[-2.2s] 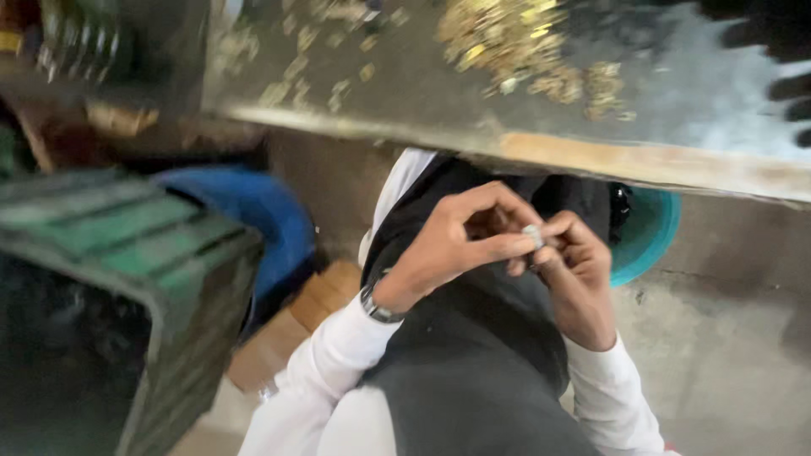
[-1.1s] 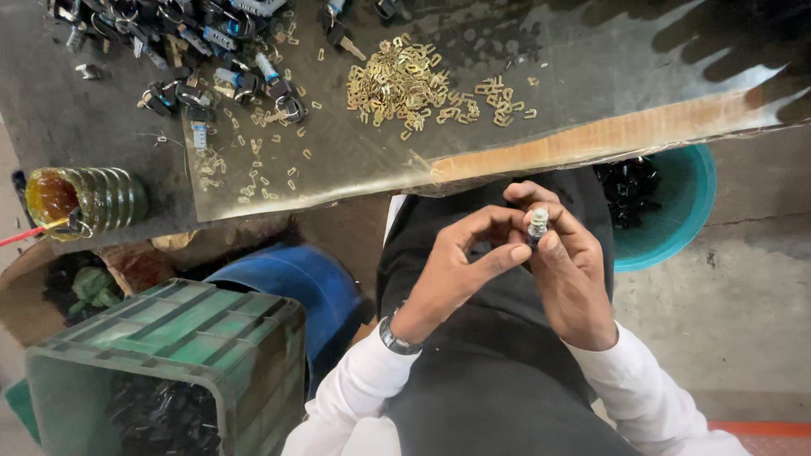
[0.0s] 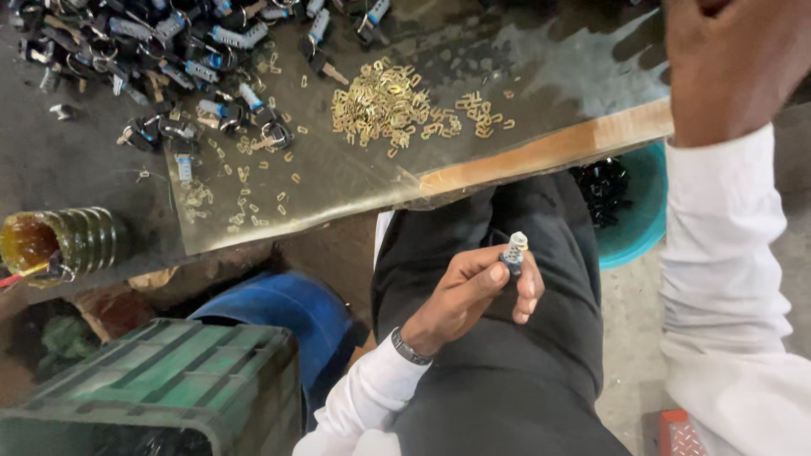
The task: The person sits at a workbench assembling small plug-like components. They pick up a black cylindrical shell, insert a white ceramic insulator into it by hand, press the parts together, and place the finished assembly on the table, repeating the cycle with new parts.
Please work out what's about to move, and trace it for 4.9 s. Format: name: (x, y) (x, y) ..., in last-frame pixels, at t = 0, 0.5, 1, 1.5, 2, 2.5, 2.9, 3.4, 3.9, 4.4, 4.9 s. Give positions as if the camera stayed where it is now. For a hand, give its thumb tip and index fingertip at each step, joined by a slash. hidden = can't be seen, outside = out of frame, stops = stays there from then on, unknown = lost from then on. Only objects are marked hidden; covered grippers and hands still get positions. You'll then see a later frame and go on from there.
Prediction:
silver lock cylinder with keys: (514, 251) (487, 240) (514, 244) (543, 254) (555, 252) (565, 250) (536, 235) (504, 215) (487, 186) (483, 176) (483, 178)
black cylindrical lock housing: hidden (729, 49) (609, 231) (570, 251) (584, 242) (587, 243) (556, 235) (527, 216) (505, 186) stops
left hand: (498, 269)/(521, 295) (464, 249)/(492, 276) (497, 248)/(512, 272) (530, 262)/(517, 267) (538, 259)/(533, 257) (557, 259)/(551, 255) (535, 244)/(537, 214) (504, 223)/(497, 196) (474, 181)/(475, 162) (464, 160)/(468, 156) (463, 163)/(465, 159)
right hand: (689, 16)/(708, 33) (663, 86)/(699, 52) (659, 220)/(618, 214) (593, 226)/(587, 235) (568, 224)/(572, 238) (587, 216)/(587, 236) (579, 207)/(558, 225) (542, 185)/(531, 210) (516, 149)/(497, 177) (525, 143)/(498, 171) (518, 145)/(493, 176)

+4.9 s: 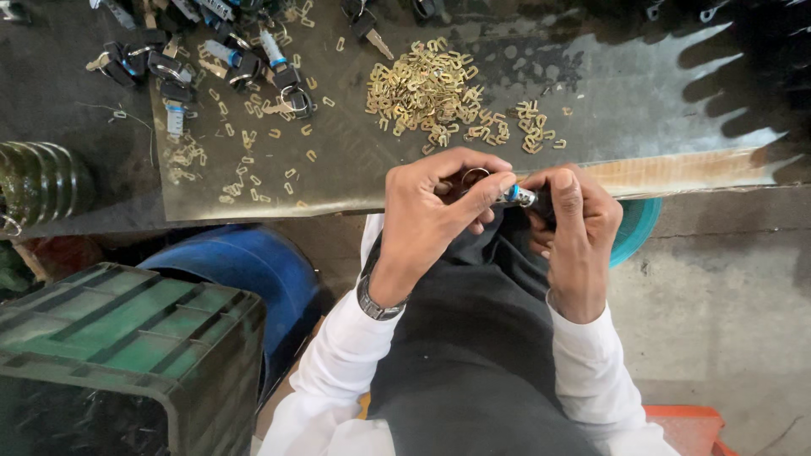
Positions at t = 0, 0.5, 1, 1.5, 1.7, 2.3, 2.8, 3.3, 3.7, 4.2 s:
silver lock cylinder with keys: (518, 195) (520, 191) (515, 181) (472, 164) (473, 161) (473, 153) stops
black cylindrical lock housing: (544, 203) (548, 208) (565, 199) (576, 199) (575, 210) (573, 248) (573, 259) (568, 257) (572, 251) (559, 255)
small silver end piece: hidden hidden (531, 190) (558, 195) (552, 205) (540, 249) (560, 270) hidden hidden hidden
left hand: (504, 177)/(504, 171) (504, 172)/(504, 166) (494, 166)/(495, 158) (472, 158)/(454, 147) (470, 154)/(457, 137) (536, 258)/(533, 248) (558, 281)/(565, 253) (568, 286)/(586, 243) (457, 186)/(455, 156) (446, 168)/(440, 159)
right hand: (568, 171)/(527, 194) (582, 170)/(533, 186) (539, 196)/(539, 190) (565, 200)/(554, 199) (559, 213)/(548, 206) (612, 254)/(563, 234) (589, 277)/(570, 241) (563, 268)/(566, 242) (585, 268)/(571, 235) (587, 256)/(557, 243)

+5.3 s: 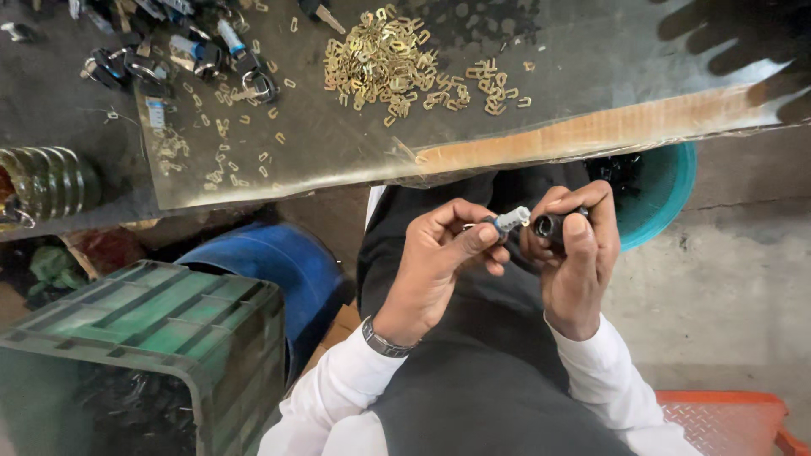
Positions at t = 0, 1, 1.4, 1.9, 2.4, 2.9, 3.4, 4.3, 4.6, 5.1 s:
silver lock cylinder with keys: (508, 222) (549, 243) hidden hidden hidden hidden hidden hidden hidden hidden
black cylindrical lock housing: (553, 227) (586, 248) (566, 241) (645, 206) hidden hidden hidden hidden hidden hidden
silver lock cylinder with keys: outside outside outside outside outside outside outside (506, 220) stops
left hand: (487, 229)/(492, 225) (547, 243)/(541, 240) (554, 241)/(552, 235) (473, 201)/(462, 181) (298, 2)/outside outside outside (419, 184)/(418, 157) (421, 197)/(419, 190) (487, 224)/(487, 210)
right hand: (582, 216)/(563, 210) (583, 224)/(581, 243) (578, 210)/(567, 230) (683, 180)/(679, 174) (617, 211)/(608, 196) (533, 232)/(521, 219) (513, 222)/(501, 215) (488, 233)/(475, 219) (499, 237)/(483, 211) (510, 239)/(493, 234)

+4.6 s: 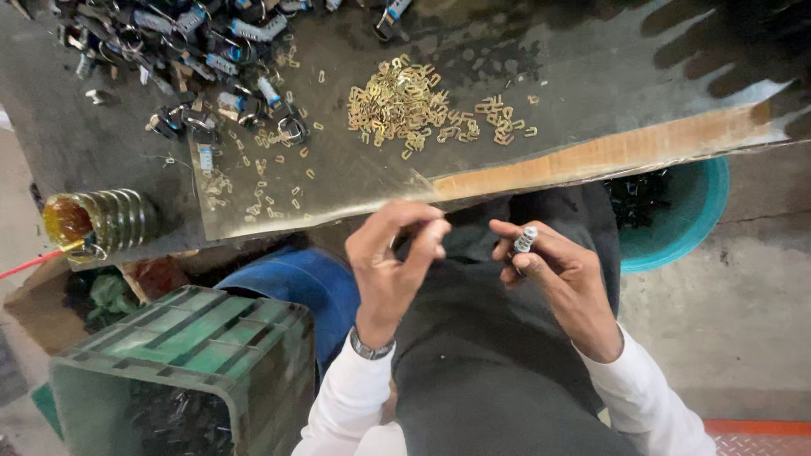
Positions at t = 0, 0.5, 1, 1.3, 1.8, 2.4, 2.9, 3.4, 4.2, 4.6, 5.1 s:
silver lock cylinder with keys: (523, 241) (524, 245) (520, 247) (520, 245) (518, 273) (507, 254) (498, 228) (528, 252) (555, 276) (635, 256) hidden
black cylindrical lock housing: hidden hidden hidden hidden hidden hidden (797, 160) (583, 261) (582, 276) (663, 258) hidden
left hand: (438, 222)/(436, 216) (501, 246)/(500, 232) (501, 254)/(498, 242) (482, 259)/(490, 252) (515, 275)/(520, 263) (515, 256)/(514, 246) (486, 224)/(516, 214) (508, 258)/(503, 249) (538, 281)/(540, 275) (538, 263)/(527, 216) (304, 107)/(283, 117)
right hand: (516, 257)/(500, 232) (526, 259)/(510, 255) (521, 262)/(510, 246) (521, 264)/(517, 241) (529, 278)/(528, 277) (806, 48)/outside (787, 194)/(805, 165) (621, 247)/(596, 239) (580, 242)/(577, 258) (698, 234)/(675, 240) (623, 230)/(611, 223)

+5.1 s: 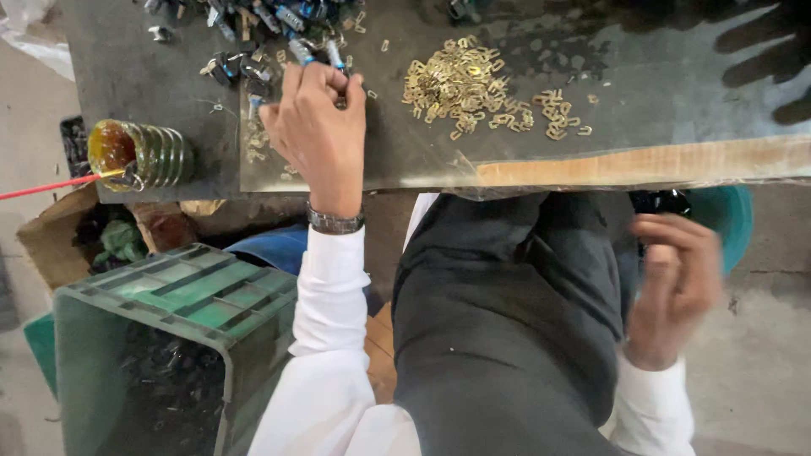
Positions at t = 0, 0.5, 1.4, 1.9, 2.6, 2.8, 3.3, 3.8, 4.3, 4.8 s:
silver lock cylinder with keys: (335, 58) (355, 89) (576, 247) (558, 238) (561, 236) (557, 241) (555, 242) (554, 274) (531, 257) (538, 239)
left hand: (358, 76)/(337, 82) (361, 113)/(350, 110) (457, 197)/(451, 173) (523, 240)/(524, 222) (537, 234)/(535, 223) (544, 235)/(542, 222) (547, 236)/(544, 223) (557, 274)/(564, 254) (539, 267)/(538, 256) (549, 257)/(556, 237)
right hand: (661, 243)/(647, 237) (519, 249)/(512, 235) (569, 255)/(543, 242) (566, 241)/(535, 229) (584, 242)/(556, 242) (581, 241)/(558, 248) (572, 246)/(559, 248) (558, 279)/(554, 278) outside outside

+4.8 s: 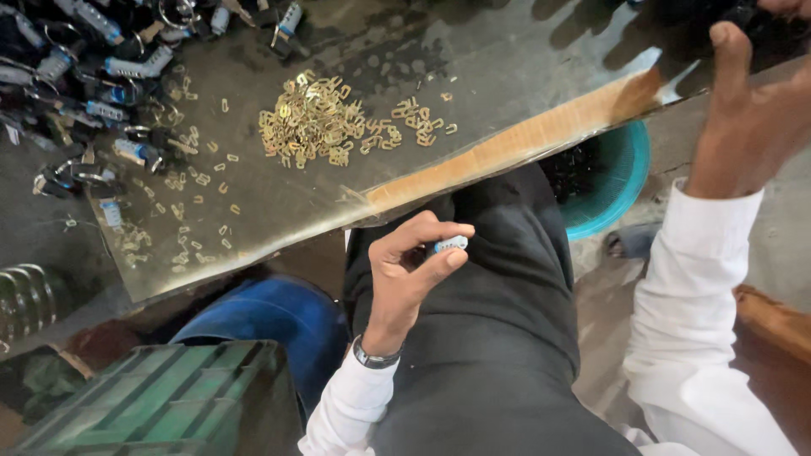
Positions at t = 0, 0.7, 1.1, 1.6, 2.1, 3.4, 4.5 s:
silver lock cylinder with keys: (449, 244) (485, 253) (494, 255) hidden hidden hidden hidden
black cylindrical lock housing: hidden (543, 245) (520, 253) hidden hidden hidden hidden
silver lock cylinder with keys: (132, 151) (132, 151) (132, 151) (132, 151) (148, 146) (495, 233) (483, 235)
left hand: (465, 256)/(465, 234) (469, 265)/(464, 251) (478, 262)/(470, 258) (517, 284)/(525, 249) (177, 145)/(123, 138) (415, 215)/(386, 179) (461, 245)/(455, 236)
right hand: (724, 60)/(764, 32) (581, 240)/(563, 222) (544, 230)/(543, 233) (562, 234)/(544, 243) (583, 183)/(576, 182) (499, 239)/(479, 242) (506, 233)/(488, 238)

